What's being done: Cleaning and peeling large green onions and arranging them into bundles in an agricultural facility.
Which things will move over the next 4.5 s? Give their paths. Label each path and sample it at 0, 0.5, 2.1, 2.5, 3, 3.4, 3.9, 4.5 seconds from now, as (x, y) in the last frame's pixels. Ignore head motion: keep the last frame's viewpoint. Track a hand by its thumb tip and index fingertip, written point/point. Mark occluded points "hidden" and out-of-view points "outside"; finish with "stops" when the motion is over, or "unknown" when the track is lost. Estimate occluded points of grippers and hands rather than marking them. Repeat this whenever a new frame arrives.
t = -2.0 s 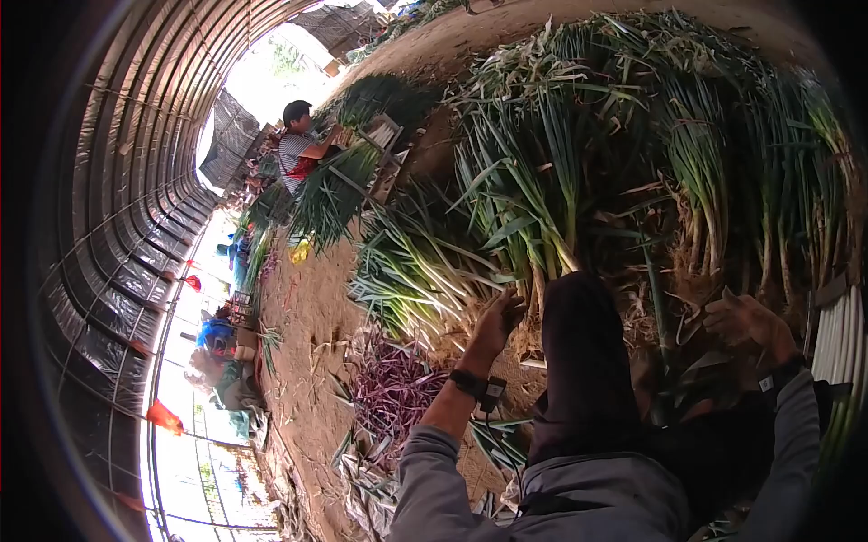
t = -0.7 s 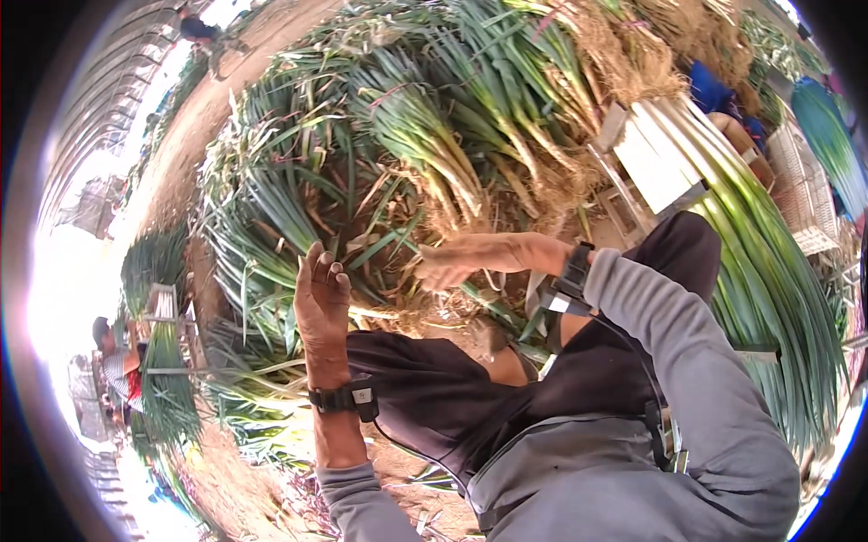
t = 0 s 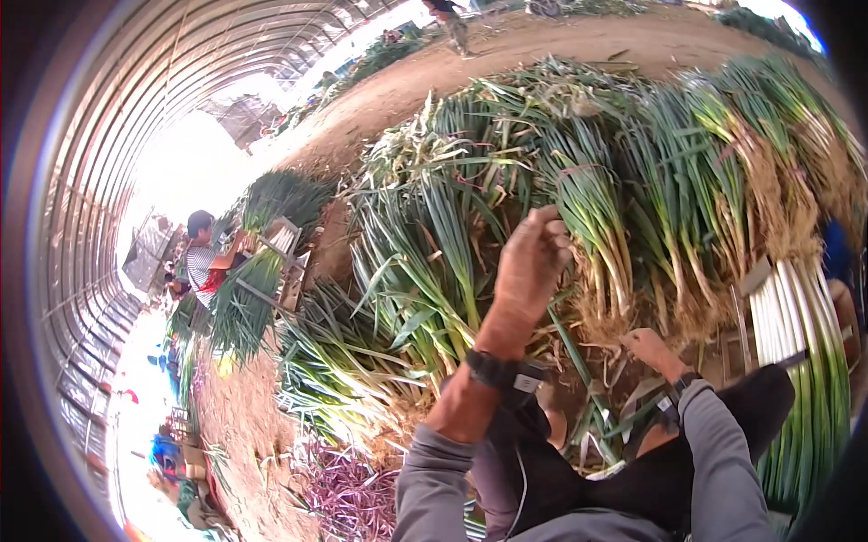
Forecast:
large green onion: hidden (359, 252) (597, 248) (585, 275) (559, 245) (551, 245) (511, 230) (573, 249)
left hand: (533, 213)/(554, 209) (554, 243)/(566, 243) (577, 260)/(584, 264) (571, 251)/(583, 258) (537, 208)/(547, 199) (531, 213)/(545, 203) (524, 221)/(525, 215) (587, 255)/(575, 222)
right hand: (621, 336)/(624, 342) (614, 297)/(619, 298) (616, 301)/(607, 318) (605, 374)/(609, 383) (618, 403)/(631, 376) (585, 282)/(586, 289) (618, 392)/(618, 386) (591, 294)/(593, 264)

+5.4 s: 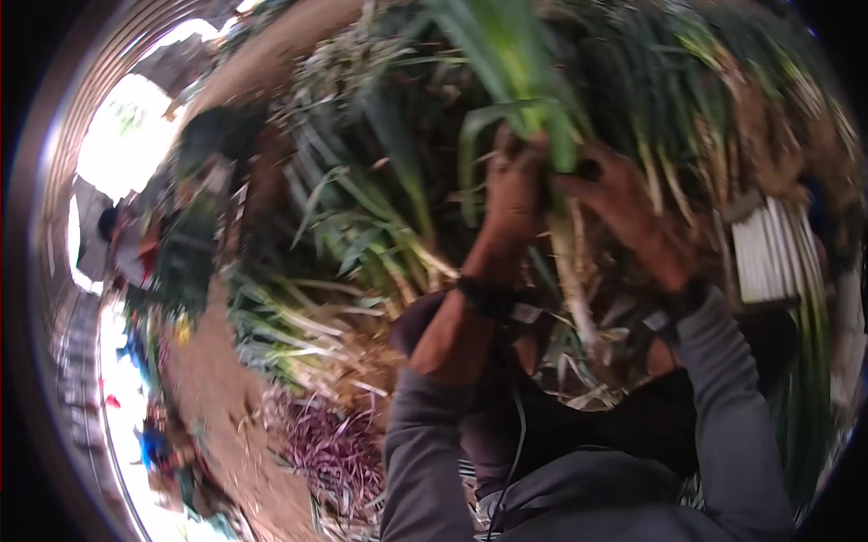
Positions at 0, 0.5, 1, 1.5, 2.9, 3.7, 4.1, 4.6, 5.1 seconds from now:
large green onion: (549, 142) (464, 152) (495, 141) (511, 141) (482, 135) (434, 132) (488, 134) (522, 131) (541, 135)
left hand: (542, 134)/(543, 118) (458, 122)/(439, 101) (466, 115)/(464, 91) (506, 124)/(508, 114) (475, 109)/(463, 91) (400, 92)/(395, 82) (445, 95)/(440, 76) (517, 95)/(479, 71) (536, 101)/(497, 78)
right hand: (559, 184)/(565, 163) (586, 281)/(592, 277) (534, 223)/(535, 191) (559, 217)/(552, 201) (591, 226)/(588, 221) (589, 329)/(593, 322) (555, 213)/(555, 192) (555, 215)/(560, 210) (567, 208)/(570, 200)

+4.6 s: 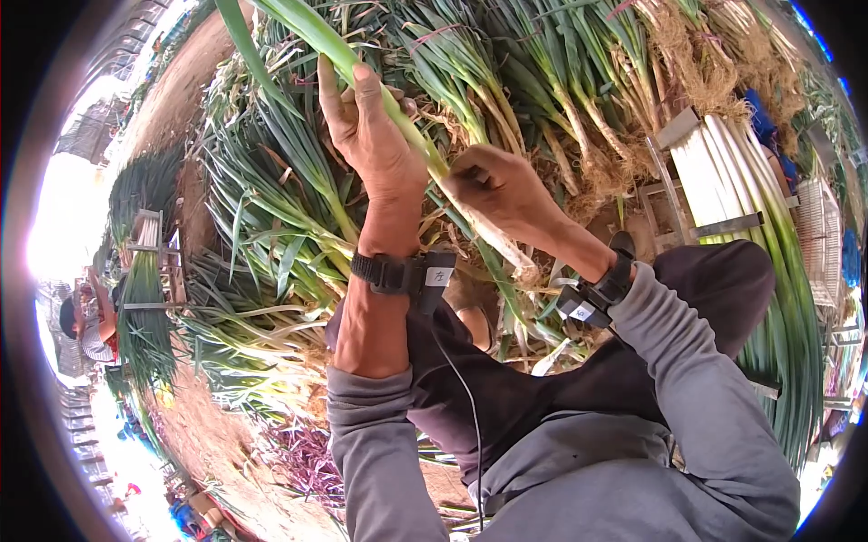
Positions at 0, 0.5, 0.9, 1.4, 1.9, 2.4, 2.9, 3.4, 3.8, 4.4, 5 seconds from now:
large green onion: (387, 106) (408, 103) (408, 106) (344, 116) (322, 139) (309, 162) (270, 195) (280, 204) (286, 189) (521, 90) hidden
left hand: (364, 70)/(331, 58) (390, 69)/(351, 59) (393, 71)/(353, 58) (314, 78)/(279, 73) (270, 96)/(257, 91) (251, 132)/(249, 121) (188, 202)/(204, 175) (232, 197)/(258, 188) (223, 196)/(246, 182) (438, 93)/(474, 86) (513, 132)/(517, 130)
right hand: (448, 184)/(454, 177) (458, 174)/(462, 164) (456, 171)/(459, 158) (483, 198)/(478, 195) (525, 276)/(525, 266) (545, 281)/(543, 277) (462, 241)/(455, 205) (523, 277)/(521, 274) (643, 232)/(633, 219) (520, 74)/(487, 86) unknown

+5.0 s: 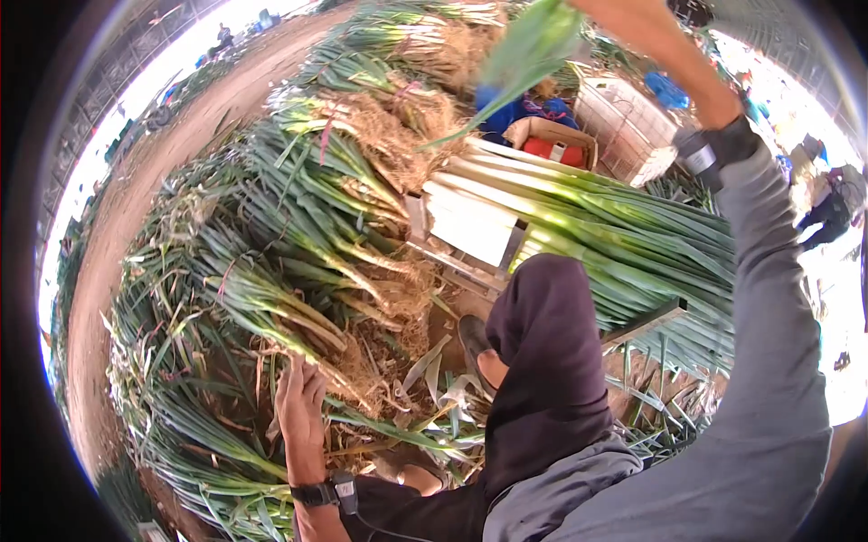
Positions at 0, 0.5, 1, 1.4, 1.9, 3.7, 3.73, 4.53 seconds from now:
large green onion: (542, 41) (591, 204) (557, 209) (557, 217) (575, 217) hidden hidden hidden
large green onion: hidden hidden hidden hidden hidden (256, 345) (256, 345) (239, 383)
left hand: (292, 367)/(298, 355) (331, 346)/(336, 348) (447, 231)/(442, 220) (501, 193)/(496, 192) (498, 195)/(491, 193) (232, 370)/(237, 360) (233, 372)/(238, 362) (247, 401)/(244, 387)
right hand: outside (605, 215)/(611, 204) (562, 215)/(562, 204) (564, 219)/(567, 216) (666, 214)/(666, 213) (346, 297)/(359, 297) (344, 311)/(355, 311) (298, 412)/(307, 418)

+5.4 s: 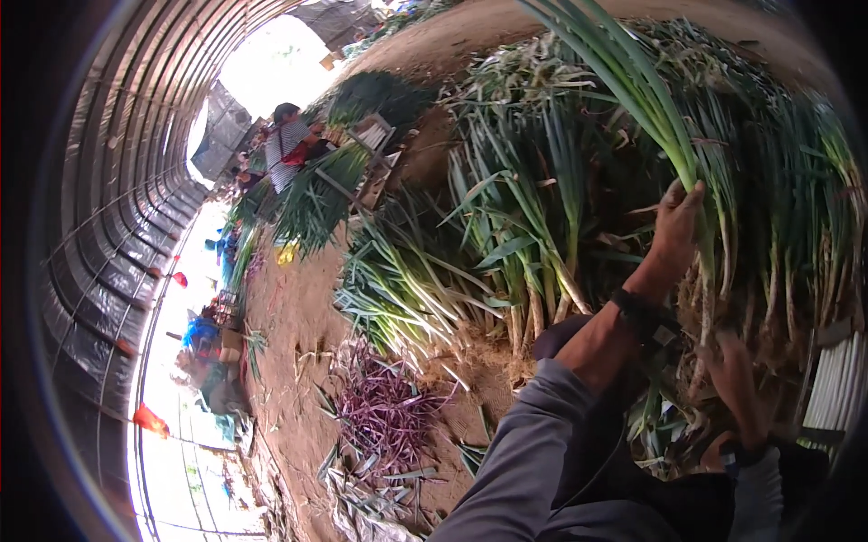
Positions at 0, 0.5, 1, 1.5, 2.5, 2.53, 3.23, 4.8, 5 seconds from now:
large green onion: (692, 183) (719, 207) (694, 204) (639, 181) (615, 174) (610, 173) (593, 174) (578, 156) (639, 168)
left hand: (696, 180)/(698, 171) (728, 192)/(737, 181) (702, 175)/(708, 158) (629, 131)/(636, 114) (599, 127)/(599, 125) (594, 125)/(594, 123) (574, 126)/(573, 125) (556, 153)/(553, 150) (629, 149)/(623, 142)
right hand: (707, 344)/(715, 330) (740, 233)/(735, 230) (738, 283)/(730, 285) (689, 355)/(686, 349) (686, 383)/(688, 373) (689, 362)/(690, 353) (688, 386)/(693, 381) (730, 372)/(728, 355) (710, 344)/(712, 329)

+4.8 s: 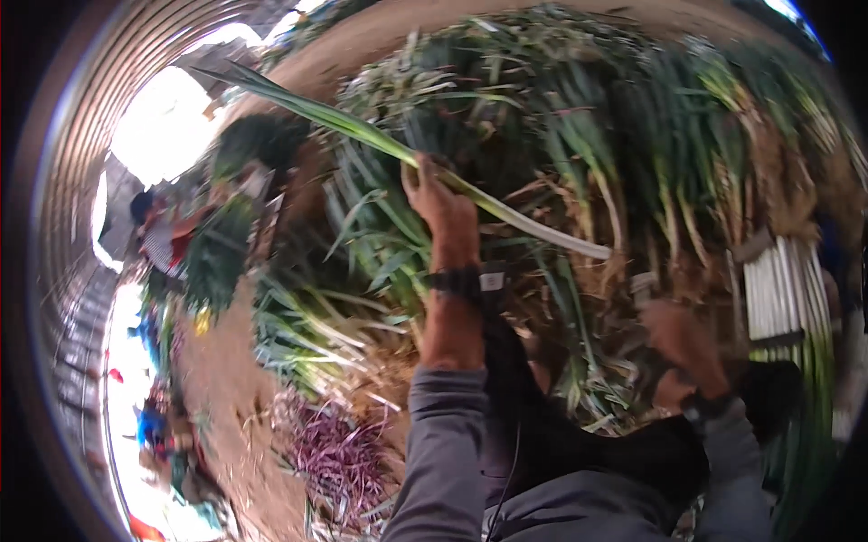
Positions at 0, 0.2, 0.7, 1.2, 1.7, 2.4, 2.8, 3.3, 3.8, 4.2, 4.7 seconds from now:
large green onion: (427, 165) (480, 162) (570, 195) (574, 194) (556, 168) (552, 182) (550, 189) (537, 185) (462, 177) (453, 185) (414, 188)
left hand: (404, 169)/(402, 166) (467, 146)/(462, 141) (571, 176)/(564, 173) (579, 175)/(586, 175) (542, 151)/(572, 153) (530, 149)/(551, 131) (531, 149)/(559, 135) (500, 143)/(528, 126) (414, 144)/(436, 130) (407, 153)/(419, 142) (379, 172)/(383, 167)
right hand: (643, 324)/(637, 309) (606, 306)/(603, 292) (589, 242)/(594, 223) (601, 242)/(598, 225) (594, 222)/(591, 232) (579, 212)/(575, 220) (576, 241)/(573, 255) (590, 331)/(597, 335) (590, 295)/(592, 280) (568, 304)/(570, 300) (587, 313)/(589, 277)

